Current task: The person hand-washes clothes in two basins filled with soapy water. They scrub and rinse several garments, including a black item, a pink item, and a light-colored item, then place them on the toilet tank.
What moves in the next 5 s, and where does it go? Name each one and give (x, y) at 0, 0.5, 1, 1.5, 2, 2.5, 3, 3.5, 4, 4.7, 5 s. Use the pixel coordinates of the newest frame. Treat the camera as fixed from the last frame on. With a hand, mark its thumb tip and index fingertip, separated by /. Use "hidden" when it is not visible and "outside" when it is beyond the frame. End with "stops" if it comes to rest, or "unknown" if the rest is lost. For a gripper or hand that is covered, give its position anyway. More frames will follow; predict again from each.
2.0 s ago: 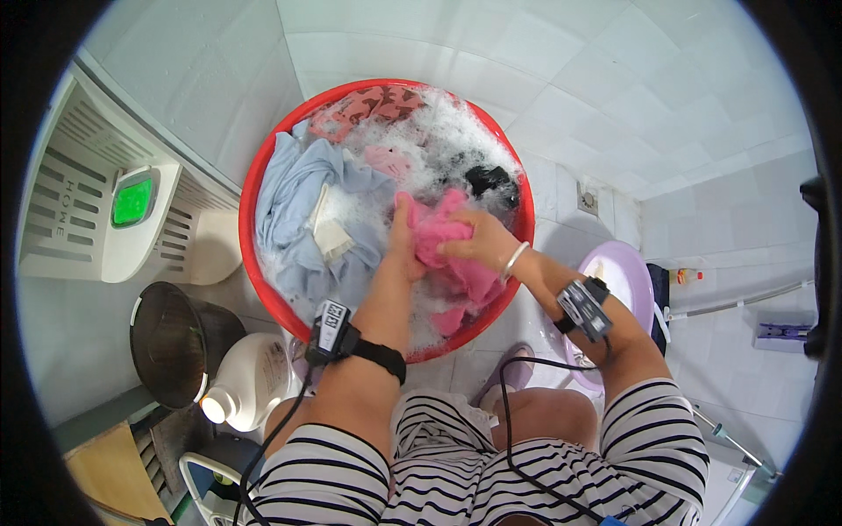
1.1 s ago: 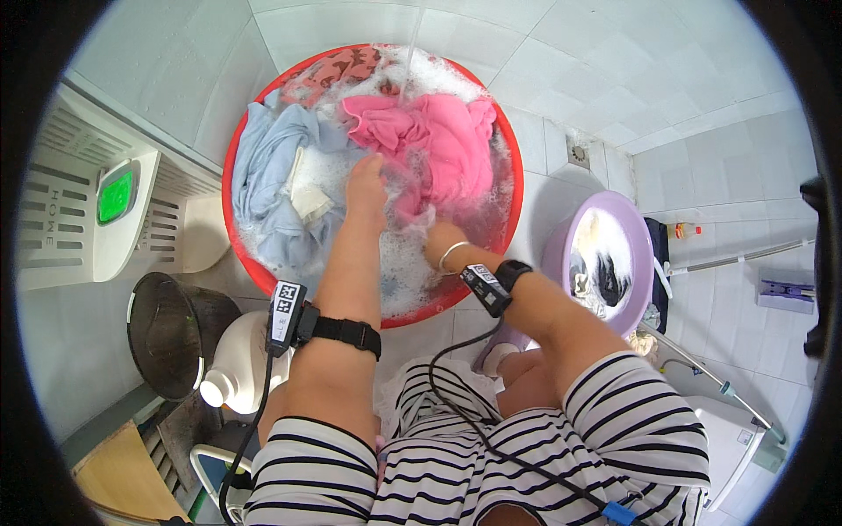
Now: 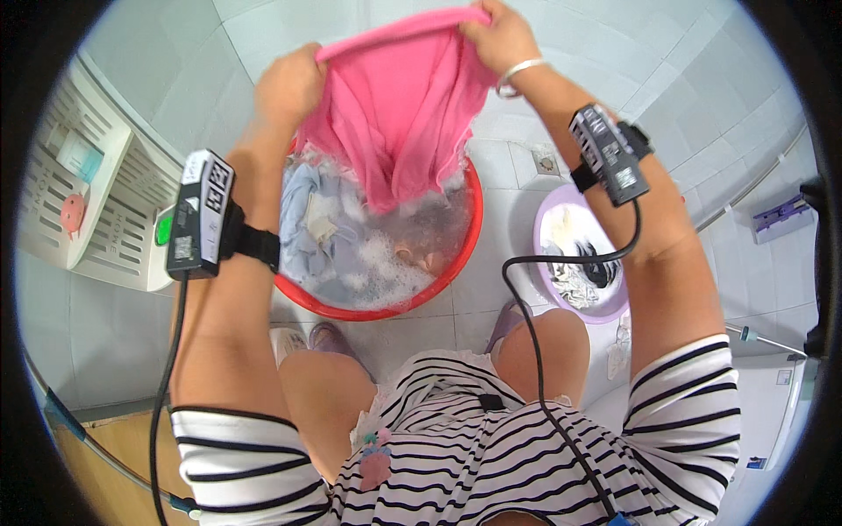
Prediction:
bright pink garment: (397, 105) (405, 148) (397, 220) (393, 174) (385, 140) (430, 160) (442, 178) (406, 201) (411, 206) (768, 411) (726, 429)
left hand: (319, 62)/(313, 60) (402, 73)/(397, 82) (366, 244)/(364, 223) (375, 229)/(357, 180) (398, 176)/(371, 158) (396, 112)/(407, 105) (371, 203)/(395, 204) (365, 171)/(395, 167) (394, 191)/(410, 179) (381, 221)/(375, 216) (389, 232)/(384, 224)
right hand: (461, 21)/(467, 15) (407, 89)/(407, 85) (423, 244)/(418, 234) (418, 108)/(410, 113) (430, 90)/(404, 95) (484, 172)/(451, 174) (462, 154)/(454, 141) (432, 174)/(404, 180) (432, 187)/(407, 190) (769, 334)/(761, 338) (715, 428)/(730, 419)

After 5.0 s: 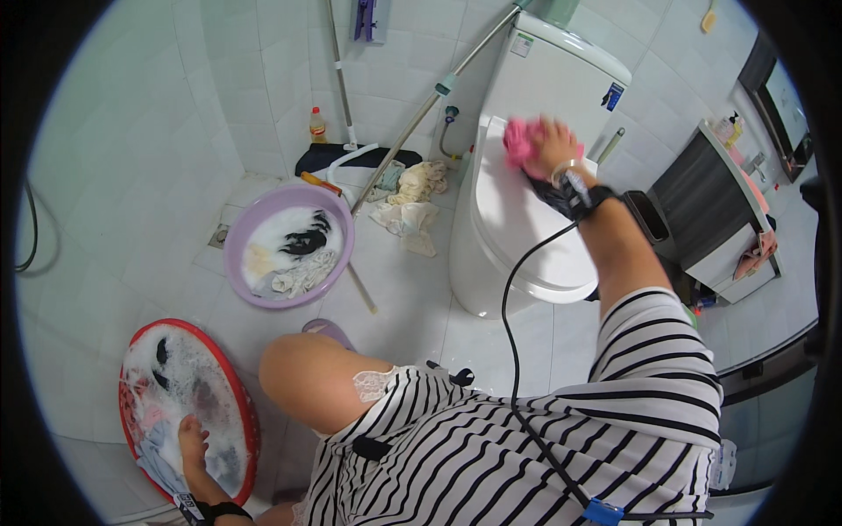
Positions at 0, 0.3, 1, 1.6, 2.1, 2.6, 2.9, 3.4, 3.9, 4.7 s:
bright pink garment: (526, 142) (533, 177) (530, 161) stops
black pants with red striped cuffs: (160, 359) (160, 359) (161, 366) (174, 390) (179, 383) (216, 381) (192, 390) (192, 382) (203, 390) (180, 395)
left hand: (195, 418)/(194, 416) (215, 425)/(204, 419) (193, 415)/(205, 407) (171, 409)/(180, 382) (173, 391)/(177, 382) (212, 395)/(216, 390) (172, 408)/(179, 387) (173, 384)/(177, 379) (176, 410)/(184, 393) (166, 395)/(173, 391)
right hand: (531, 152)/(531, 130) (511, 154)/(508, 141) (166, 369)/(156, 348) (178, 383)/(175, 370) (171, 365)/(178, 356) (211, 382)/(204, 375) (187, 392)/(188, 383) (177, 364)/(185, 357) (197, 370)/(197, 364) (188, 392)/(164, 383)

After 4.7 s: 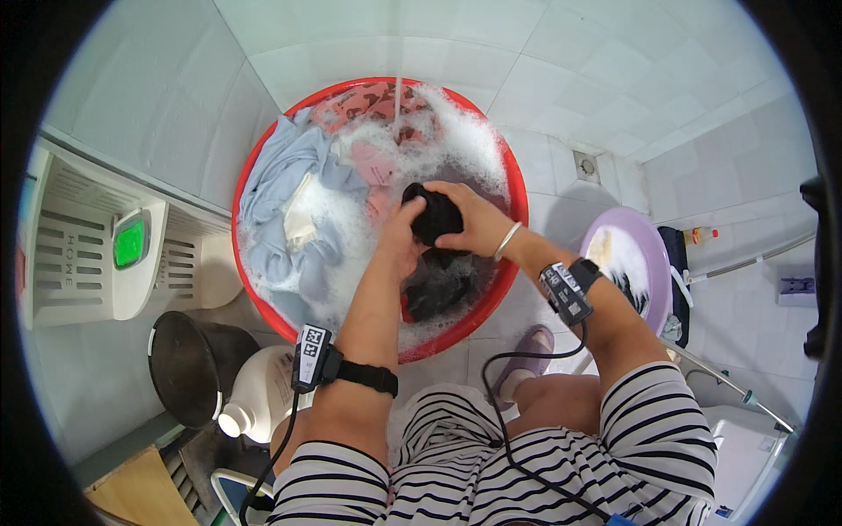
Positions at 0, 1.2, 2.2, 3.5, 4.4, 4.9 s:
black pants with red striped cuffs: (435, 230) (504, 84) (430, 217) (452, 113) (460, 181) (495, 221)
left hand: (414, 196)/(419, 196) outside (366, 208)/(367, 205) (411, 53)/(433, 52) (488, 194)/(487, 197) (495, 249)/(523, 239)
right hand: (443, 240)/(434, 189) (628, 1)/outside (445, 260)/(425, 243) (464, 205)/(530, 131) (471, 141)/(481, 126) (546, 123)/(525, 131)

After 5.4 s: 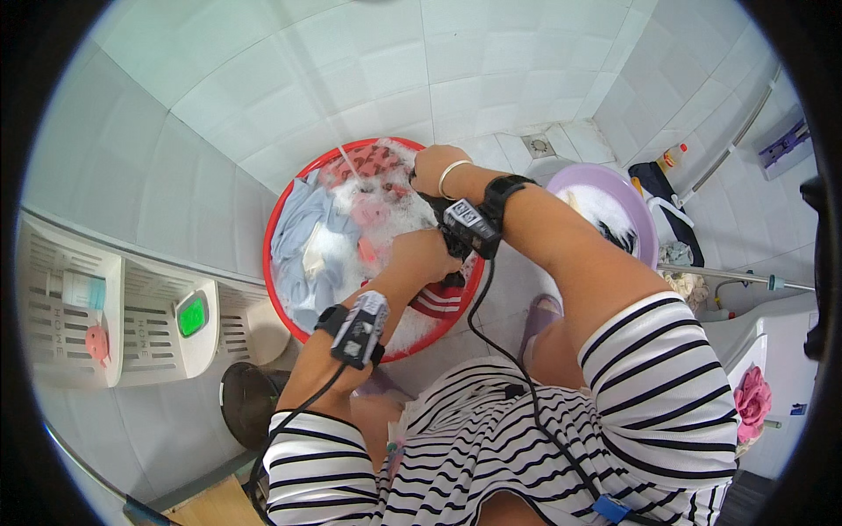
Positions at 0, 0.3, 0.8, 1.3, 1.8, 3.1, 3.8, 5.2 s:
black pants with red striped cuffs: (442, 243) (423, 219) (363, 176) (359, 171) (617, 193) (756, 372) stops
light pink patterned garment: (371, 212) (371, 212) (371, 212) (371, 212) (371, 212) (371, 212) (399, 237) (390, 254)
left hand: (457, 265)/(435, 257) (434, 244)/(423, 227) (396, 179)/(377, 167) (417, 197)/(394, 184) (581, 209)/(565, 196) (394, 274)/(401, 273) (365, 264)/(383, 260) (369, 246)/(399, 235)
right hand: (417, 180)/(430, 177) (422, 132)/(427, 134) (494, 178)/(426, 172) (414, 194)/(409, 196) (649, 222)/(639, 208) (454, 252)/(446, 220) (400, 232)/(407, 228) (397, 280)/(389, 272)

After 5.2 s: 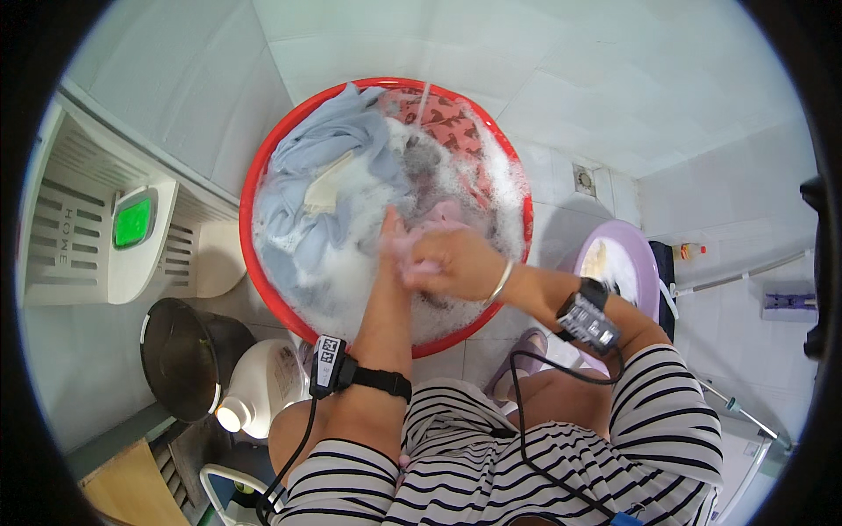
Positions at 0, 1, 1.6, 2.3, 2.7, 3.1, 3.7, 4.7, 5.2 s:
light pink patterned garment: (428, 237) (447, 250) (449, 231) (435, 246) (449, 242) (463, 211) (439, 236) (483, 206) (406, 277)
left hand: (394, 212)/(432, 212) (404, 215)/(447, 216) (399, 217)/(407, 219) (414, 213)/(441, 217) (396, 217)/(395, 213) (352, 119)/(335, 138) (396, 272)/(393, 263) (552, 63)/(511, 75) (381, 246)/(377, 241)
right hand: (424, 272)/(415, 257) (448, 249)/(451, 241) (481, 217)/(488, 199) (413, 282)/(418, 270) (509, 190)/(499, 196) (560, 140)/(565, 135) (454, 259)/(450, 239) (518, 117)/(543, 15) (421, 285)/(415, 275)

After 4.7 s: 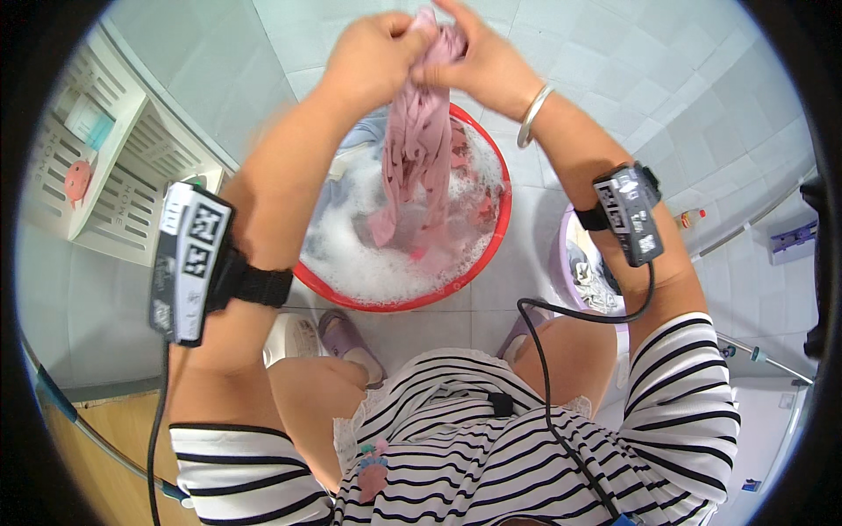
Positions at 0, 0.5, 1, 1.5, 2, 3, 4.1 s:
light pink patterned garment: (418, 131) (411, 253) (414, 169) (423, 152) (438, 172) (441, 196) hidden
left hand: (435, 42)/(423, 57) (383, 217)/(381, 217) (417, 221)/(377, 184) (397, 136)/(406, 129) (393, 159)/(416, 173) (400, 164)/(412, 186) (429, 238)/(424, 234)
right hand: (422, 75)/(434, 19) (424, 259)/(419, 253) (435, 118)/(411, 125) (476, 158)/(445, 171) (450, 147)/(448, 123) (459, 188)/(464, 170) (762, 340)/(769, 330)

